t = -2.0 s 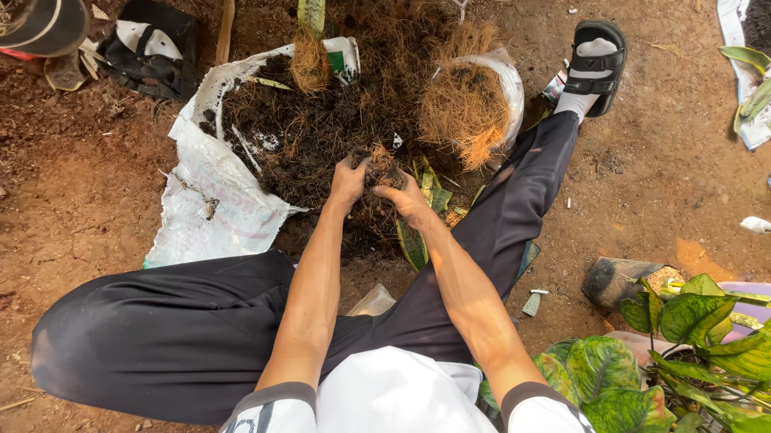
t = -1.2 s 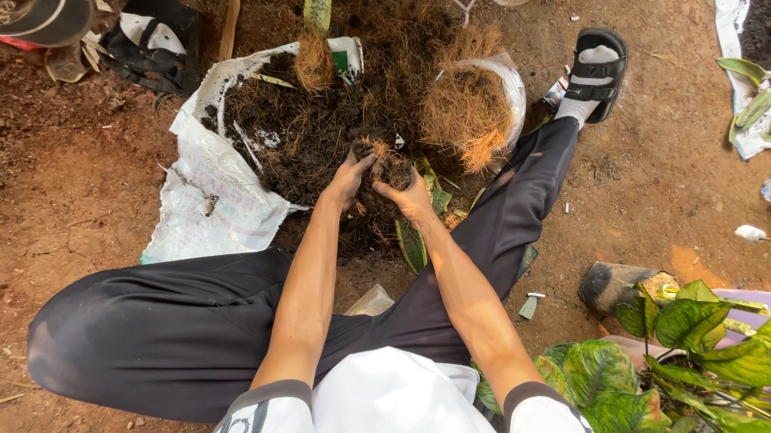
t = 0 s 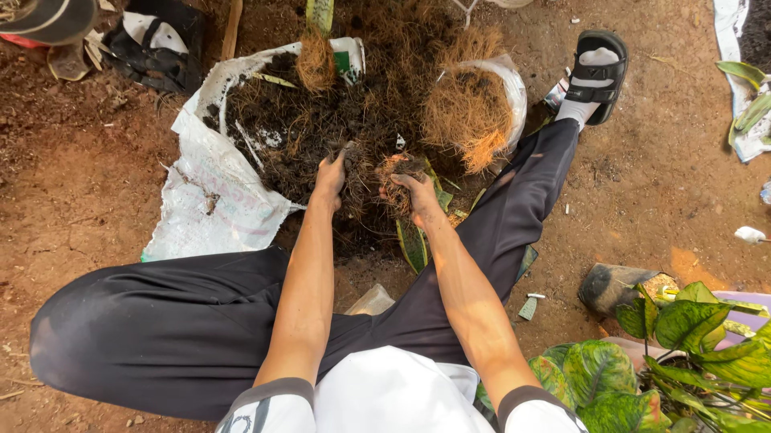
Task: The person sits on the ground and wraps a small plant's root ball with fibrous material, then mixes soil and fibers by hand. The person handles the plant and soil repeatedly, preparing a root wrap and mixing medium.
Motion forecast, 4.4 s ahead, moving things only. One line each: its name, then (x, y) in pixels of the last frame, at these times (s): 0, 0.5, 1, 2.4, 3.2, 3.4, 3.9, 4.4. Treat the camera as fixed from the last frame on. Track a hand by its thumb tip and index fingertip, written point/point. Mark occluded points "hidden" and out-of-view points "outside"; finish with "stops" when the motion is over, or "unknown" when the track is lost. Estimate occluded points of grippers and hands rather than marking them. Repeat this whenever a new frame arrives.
soil-covered root clump with orange fibers: (400, 180) (401, 180) (392, 175) (387, 167) (382, 166) stops
left hand: (346, 146)/(330, 151) (366, 148)/(361, 156) (374, 152)/(364, 170) (384, 162)/(363, 143) (397, 172)/(373, 166) (390, 166)/(376, 155) (367, 167)/(356, 152) (388, 183)/(369, 153)
right hand: (394, 173)/(396, 170) (398, 176)/(420, 167) (391, 167)/(410, 159) (388, 174)/(405, 155) (391, 171)/(396, 150) (390, 159)/(391, 157) (383, 177)/(396, 160) (385, 174)/(388, 167)

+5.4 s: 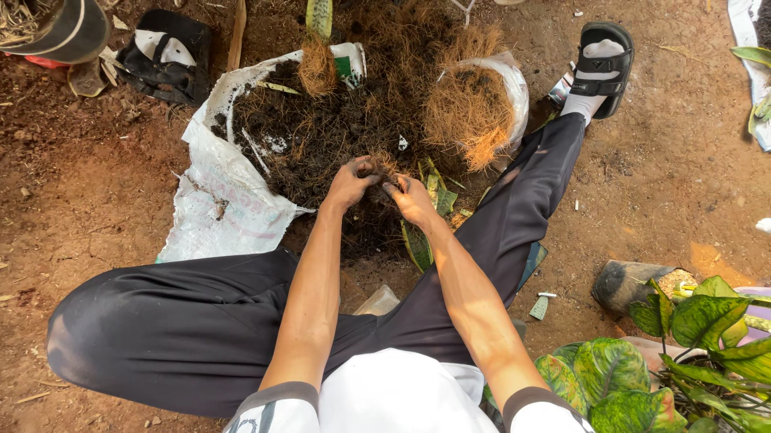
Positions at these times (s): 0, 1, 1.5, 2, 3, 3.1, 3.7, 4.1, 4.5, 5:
left hand: (382, 176)/(372, 168) (394, 172)/(383, 159) (375, 175)/(374, 160) (383, 181)/(382, 167) (380, 189)/(380, 182) (385, 190)/(385, 187) (383, 190)/(386, 185) (384, 187)/(384, 186) (368, 169)/(370, 170) (393, 181)/(381, 184)
right hand: (383, 186)/(394, 176) (394, 173)/(395, 164) (393, 175)/(392, 167) (380, 179)/(398, 155) (399, 180)/(396, 176) (389, 182)/(390, 185) (388, 187)/(392, 181) (397, 192)/(388, 178) (397, 189)/(395, 167) (396, 190)/(393, 182)

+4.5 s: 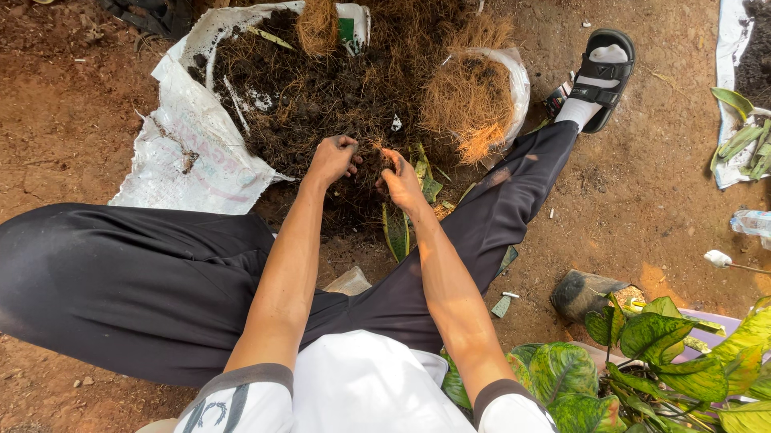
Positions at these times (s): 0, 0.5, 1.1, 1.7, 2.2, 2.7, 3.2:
left hand: (356, 145)/(358, 146) (381, 161)/(367, 162) (357, 152)/(358, 151) (360, 155)/(361, 156) (381, 171)/(378, 164) (367, 156)/(368, 155) (372, 156)/(373, 159)
right hand: (383, 170)/(384, 147) (382, 171)/(380, 162) (386, 170)/(379, 158) (388, 159)/(384, 155) (375, 173)/(378, 176) (378, 170)/(381, 168) (388, 173)/(379, 160)

